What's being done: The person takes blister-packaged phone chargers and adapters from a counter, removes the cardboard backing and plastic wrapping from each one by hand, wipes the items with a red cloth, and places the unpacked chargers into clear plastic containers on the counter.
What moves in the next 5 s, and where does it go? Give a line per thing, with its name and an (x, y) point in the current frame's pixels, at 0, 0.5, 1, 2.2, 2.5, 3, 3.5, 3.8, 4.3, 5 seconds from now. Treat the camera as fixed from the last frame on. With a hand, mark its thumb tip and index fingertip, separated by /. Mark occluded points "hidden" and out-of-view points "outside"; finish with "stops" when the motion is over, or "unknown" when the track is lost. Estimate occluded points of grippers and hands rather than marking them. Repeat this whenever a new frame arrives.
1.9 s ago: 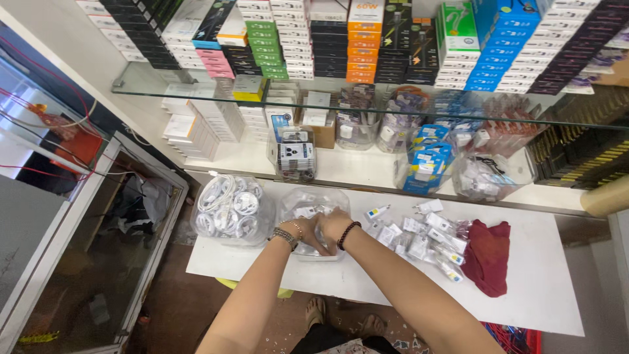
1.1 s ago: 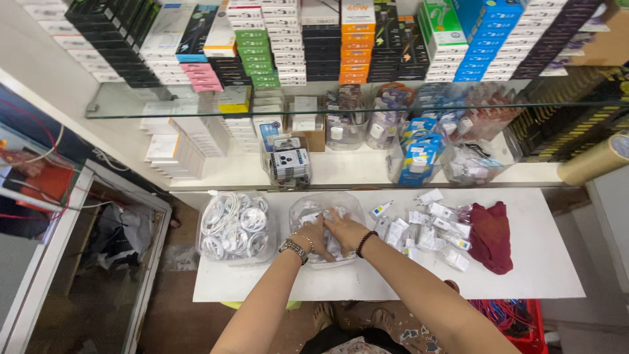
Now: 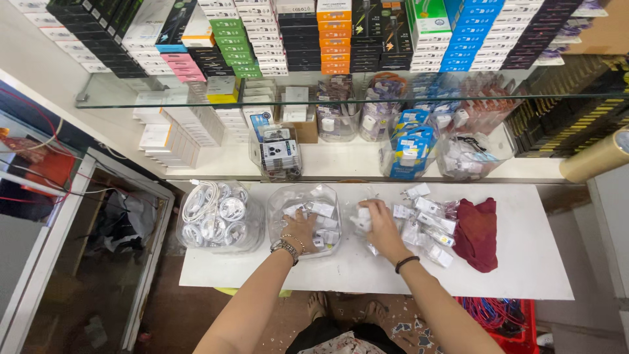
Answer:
handful of wrapped white chargers: (311, 210) (309, 210) (314, 186) (367, 217) hidden hidden hidden hidden hidden hidden
small handful of wrapped white chargers: (362, 218) (351, 230) (351, 230) hidden hidden hidden hidden hidden hidden hidden
handful of wrapped white chargers: hidden hidden hidden hidden hidden (309, 210) (316, 220) (317, 222) (317, 201) (397, 200)
left hand: (319, 254)/(314, 213) (309, 240)/(307, 215) (315, 197)/(311, 181) (399, 242)/(386, 201) (383, 216)/(387, 188) (310, 252)/(306, 199) (309, 255)/(307, 206) (310, 253)/(313, 211) (311, 238)/(306, 212) (305, 219)/(298, 199)
right hand: (367, 230)/(361, 205) (346, 233)/(345, 211) (349, 192)/(356, 167) (401, 229)/(402, 206) (412, 202)/(416, 184) (321, 230)/(315, 203) (320, 252)/(317, 210) (319, 254)/(318, 216) (315, 226)/(318, 210) (393, 196)/(394, 181)

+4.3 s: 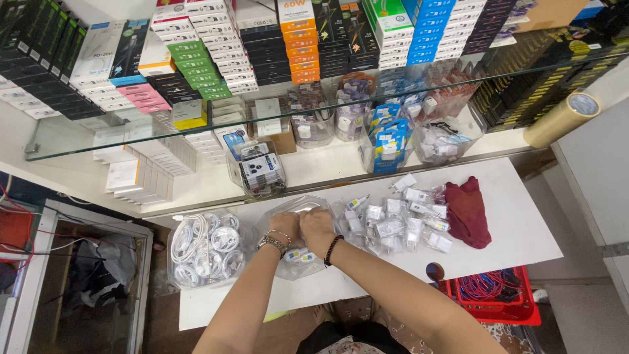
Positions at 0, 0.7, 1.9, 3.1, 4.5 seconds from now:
handful of wrapped white chargers: (305, 208) (384, 194) (409, 204) hidden hidden
left hand: (305, 247)/(295, 222) (297, 230)/(286, 211) (391, 210)/(373, 215) (344, 193)/(345, 198) (374, 198)/(375, 189)
right hand: (307, 235)/(308, 218) (380, 190)/(377, 176) (410, 216)/(427, 193) (370, 192)/(368, 187) (389, 208)/(386, 195)

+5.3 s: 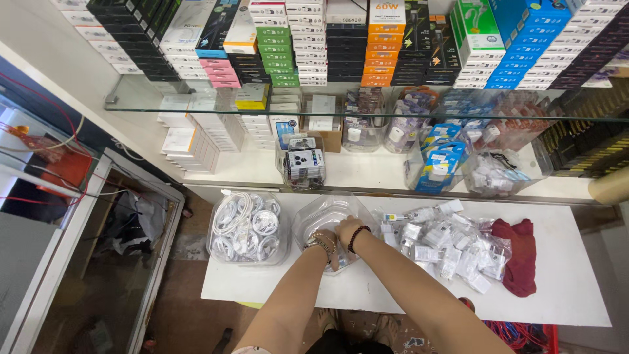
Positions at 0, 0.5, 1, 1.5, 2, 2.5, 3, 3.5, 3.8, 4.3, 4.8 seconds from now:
bunch of wrapped white chargers: (337, 251) (334, 264) (331, 260) (341, 221) (437, 212) (438, 237) hidden hidden hidden hidden hidden
white charger in clear wrap: hidden hidden hidden hidden hidden hidden hidden hidden hidden (408, 204) (392, 215)
left hand: (334, 273)/(330, 254) (335, 278)/(331, 262) (341, 273)/(342, 259) (334, 231)/(329, 221) (436, 216)/(432, 217) (439, 234)/(415, 227) (413, 227)/(394, 219) (403, 223)/(391, 215) (391, 220)/(390, 220) (392, 206)/(391, 209) (380, 208)/(379, 204)
right hand: (357, 260)/(339, 234) (353, 269)/(352, 262) (347, 254)/(348, 248) (355, 211)/(349, 204) (442, 189)/(438, 185) (444, 237)/(453, 220) (440, 247)/(453, 227) (447, 246)/(455, 225) (455, 234)/(462, 220) (412, 217)/(408, 196) (400, 221)/(395, 212)

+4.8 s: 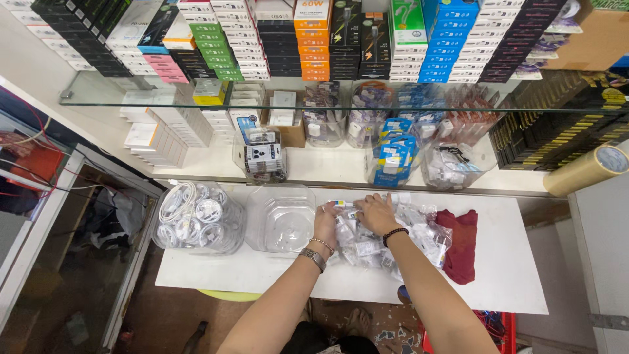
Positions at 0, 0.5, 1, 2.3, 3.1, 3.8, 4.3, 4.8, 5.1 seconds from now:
clear plastic container: (282, 220) (282, 220) (286, 221) (377, 178) (399, 177) (386, 166) (353, 165) (351, 161) (341, 148)
dark red cloth: (459, 244) (459, 244) (459, 244) (459, 239) (410, 189) (388, 188) (333, 181) (328, 195) (327, 191)
white charger in clear wrap: (349, 207) (369, 214) hidden hidden hidden hidden hidden hidden hidden
left hand: (335, 201)/(336, 196) (351, 201)/(341, 181) (266, 195)/(253, 179) (338, 188)/(334, 167) (366, 198)/(361, 164) (345, 206)/(343, 168) (327, 199)/(331, 165) (309, 204)/(310, 168) (297, 196)/(294, 160)
right hand: (357, 213)/(355, 205) (363, 222)/(371, 206) (362, 220)/(369, 213) (439, 258)/(463, 221) (432, 202)/(430, 186) (383, 178)/(402, 153) (328, 184)/(332, 164) (314, 178)/(322, 159) (320, 174)/(324, 158)

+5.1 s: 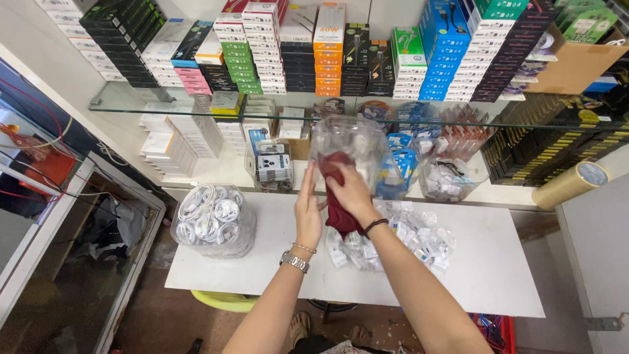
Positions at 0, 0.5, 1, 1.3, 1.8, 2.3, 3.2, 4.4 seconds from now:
clear plastic container: (351, 157) (339, 154) (284, 182) (287, 215) stops
dark red cloth: (339, 195) (335, 207) (397, 202) (411, 183) (383, 203) (438, 217) (365, 202) (476, 263)
white charger in clear wrap: hidden hidden hidden hidden hidden (363, 216) hidden (414, 222)
left hand: (309, 201)/(307, 168) (305, 190)/(300, 171) (259, 201)/(264, 201) (257, 213)/(246, 201) (366, 175)/(384, 174) (368, 221)/(358, 213) (349, 198)/(359, 193) (408, 233)/(409, 223)
right hand: (329, 183)/(332, 168) (326, 186)/(326, 177) (414, 167)/(404, 161) (435, 164)/(430, 153) (380, 212)/(392, 184) (436, 216)/(450, 207) (373, 201)/(381, 190) (415, 201)/(410, 199)

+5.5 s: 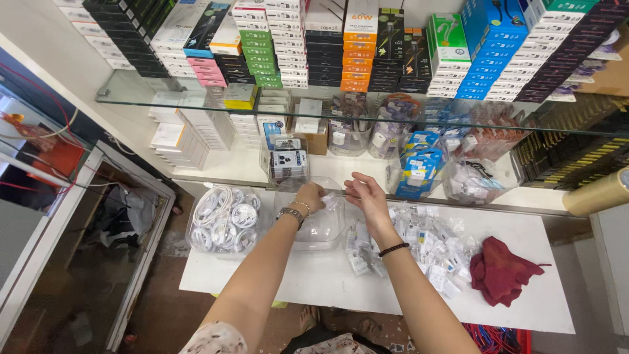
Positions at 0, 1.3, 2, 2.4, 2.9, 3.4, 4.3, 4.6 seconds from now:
dark red cloth: (501, 270) (497, 272) (462, 224) (454, 221) (457, 214) (511, 248) (494, 269) (494, 269)
white charger in clear wrap: (329, 200) (322, 211) (322, 211) (322, 211) (322, 211) (322, 211) hidden hidden
white charger in clear wrap: hidden (410, 241) (425, 226) (434, 227) (408, 202) (395, 210) (346, 189) hidden
left hand: (326, 204)/(326, 192) (418, 248)/(400, 235) (422, 213)/(424, 208) (435, 239)/(434, 219) (411, 204)/(406, 200) (394, 202)/(399, 199) (330, 193)/(332, 186) (303, 186)/(302, 183)
right hand: (357, 182)/(353, 176) (459, 269)/(494, 255) (458, 220)/(463, 210) (449, 209)/(449, 201) (443, 209)/(450, 195) (493, 246)/(519, 245) (355, 186)/(354, 177) (353, 184)/(352, 174)

